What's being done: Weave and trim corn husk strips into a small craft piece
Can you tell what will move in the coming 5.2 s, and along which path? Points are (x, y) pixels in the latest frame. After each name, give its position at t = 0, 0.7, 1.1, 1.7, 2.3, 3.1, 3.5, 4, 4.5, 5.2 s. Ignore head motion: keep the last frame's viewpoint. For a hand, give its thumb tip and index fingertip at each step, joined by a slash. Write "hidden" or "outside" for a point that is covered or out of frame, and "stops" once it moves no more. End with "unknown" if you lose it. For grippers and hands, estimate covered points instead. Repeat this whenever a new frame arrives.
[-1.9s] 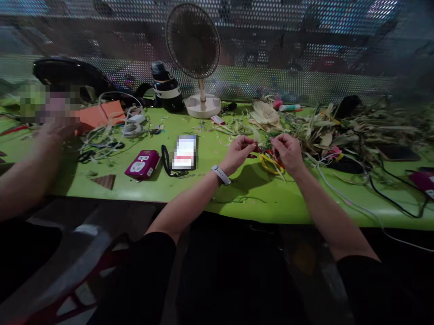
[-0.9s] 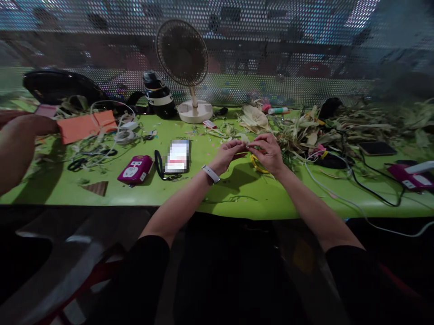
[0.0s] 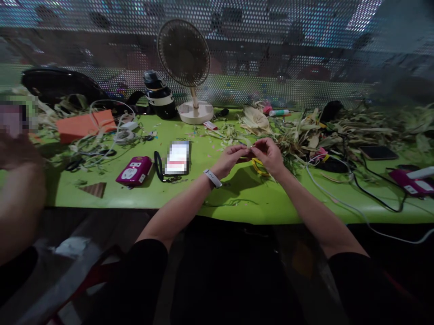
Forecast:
small woven corn husk piece: (249, 145) (250, 147) (247, 144) (250, 145) (252, 148) (249, 145) (250, 147) (250, 145) (248, 151) (247, 154)
left hand: (250, 150)/(250, 151) (251, 150)/(248, 151) (245, 148)/(244, 148) (253, 148)/(250, 151) (254, 148)/(250, 155) (252, 146)/(247, 153) (251, 148)/(246, 151) (253, 151)/(246, 149) (252, 154)/(250, 153) (252, 159)/(249, 158)
right hand: (251, 148)/(254, 146) (252, 148)/(253, 150) (250, 151)/(249, 149) (252, 147)/(253, 144) (255, 145)/(259, 149) (249, 150)/(254, 157) (251, 152)/(254, 156) (250, 152)/(254, 156) (251, 151)/(249, 149) (248, 153)/(249, 156)

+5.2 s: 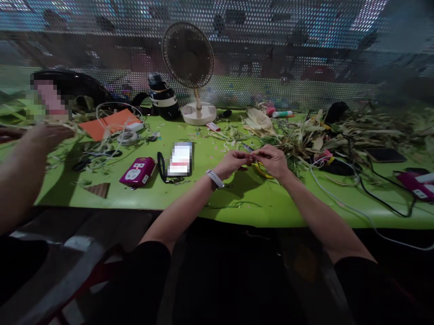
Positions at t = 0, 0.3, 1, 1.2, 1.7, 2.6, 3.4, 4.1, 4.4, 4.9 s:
small woven corn husk piece: (251, 156) (254, 160) (251, 154) (253, 153) (253, 152) (246, 148) (240, 145) (233, 135) (234, 136) (235, 139)
scissors with yellow and red handles: (260, 165) (260, 165) (260, 165) (260, 165) (260, 165) (260, 165) (262, 159) (264, 149) (258, 153) (258, 153)
left hand: (256, 161)/(253, 160) (259, 167)/(252, 167) (252, 153)/(249, 155) (254, 151)/(252, 155) (259, 160)/(256, 163) (250, 148)/(245, 149) (242, 140)/(239, 140) (229, 132)/(226, 132) (230, 132)/(227, 133) (233, 135)/(228, 135)
right hand: (251, 155)/(252, 158) (252, 153)/(256, 159) (253, 155)/(254, 153) (254, 152)/(257, 153) (254, 153)/(253, 152) (267, 138)/(271, 144) (264, 169)/(268, 159) (257, 153)/(265, 155) (253, 162)/(260, 160) (252, 162)/(259, 160)

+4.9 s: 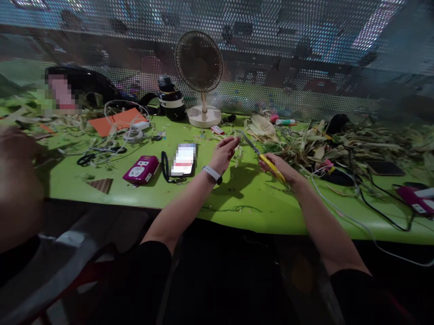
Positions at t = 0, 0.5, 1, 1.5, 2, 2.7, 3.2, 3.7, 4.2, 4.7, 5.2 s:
small woven corn husk piece: (239, 144) (241, 145) (242, 148) (254, 154) (257, 156) (259, 156) (248, 162) (218, 178) (188, 188) (186, 189) (227, 172)
scissors with yellow and red handles: (262, 158) (262, 158) (260, 167) (262, 171) stops
left hand: (238, 139)/(233, 140) (243, 142)/(238, 142) (244, 143)/(237, 141) (256, 155)/(251, 152) (258, 157)/(254, 152) (259, 153)/(254, 152) (249, 164)/(248, 161) (218, 182)/(217, 177) (188, 187)/(193, 185) (188, 188)/(192, 186) (230, 170)/(229, 175)
right hand: (255, 167)/(262, 165) (254, 167)/(261, 165) (258, 169)/(268, 169) (255, 157)/(255, 159) (257, 157)/(258, 160) (256, 155)/(258, 162) (247, 161)/(254, 169) (213, 176)/(223, 183) (195, 168)/(194, 168) (193, 164)/(196, 164) (224, 165)/(235, 173)

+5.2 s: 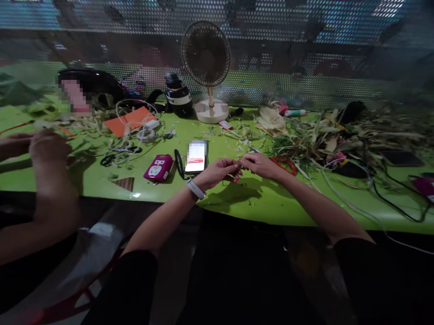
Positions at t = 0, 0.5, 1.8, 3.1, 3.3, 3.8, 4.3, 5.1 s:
small woven corn husk piece: (239, 168) (249, 164) (252, 152) (254, 153) (253, 150) (254, 152) stops
left hand: (243, 166)/(241, 170) (252, 165)/(248, 165) unknown
right hand: (237, 162)/(246, 169) (249, 162)/(251, 166) (259, 153)/(256, 155) (259, 154)/(257, 156) (262, 151)/(259, 154) (260, 152)/(259, 154) stops

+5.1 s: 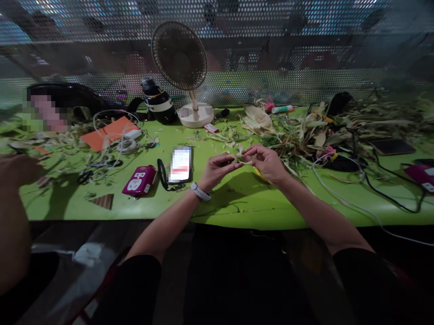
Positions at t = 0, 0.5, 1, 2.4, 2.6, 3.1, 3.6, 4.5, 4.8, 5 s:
left hand: (242, 166)/(239, 162) (241, 164)/(238, 162) (241, 164)/(238, 162) (243, 163)/(241, 164) (244, 164)/(239, 165) (243, 164)/(237, 162) (240, 162)/(235, 162) (235, 155)/(238, 161) (237, 163)/(235, 164) (239, 166)/(235, 165)
right hand: (242, 158)/(244, 160) (242, 160)/(244, 160) (240, 161)/(243, 163) (242, 159)/(248, 166) (241, 158)/(248, 167) (243, 155)/(249, 165) (242, 162)/(242, 162) (242, 166)/(243, 170) stops

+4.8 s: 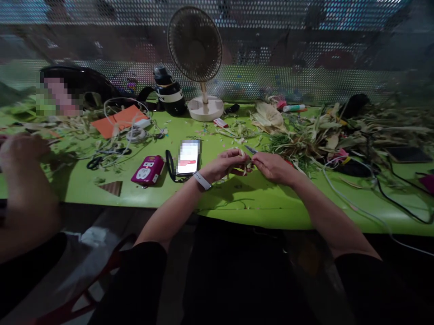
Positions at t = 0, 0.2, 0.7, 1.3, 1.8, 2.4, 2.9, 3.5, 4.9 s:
small woven corn husk piece: (245, 161) (246, 161) (248, 159) (249, 151) (247, 159) (235, 152) (240, 148) (235, 147) (233, 149)
left hand: (249, 159)/(244, 160) (249, 162)/(245, 161) (247, 156)/(244, 157) (252, 160)/(258, 157) (249, 167)/(250, 170) (239, 148)/(237, 152) (244, 150)/(245, 152) (237, 144)/(238, 149) (234, 143)/(236, 147)
right hand: (252, 164)/(251, 167) (252, 164)/(252, 168) (252, 164)/(252, 167) (253, 159)/(250, 159) (251, 162)/(248, 169) (248, 158)/(247, 170) (267, 156)/(269, 158) (268, 152)/(270, 155) (270, 149)/(266, 150)

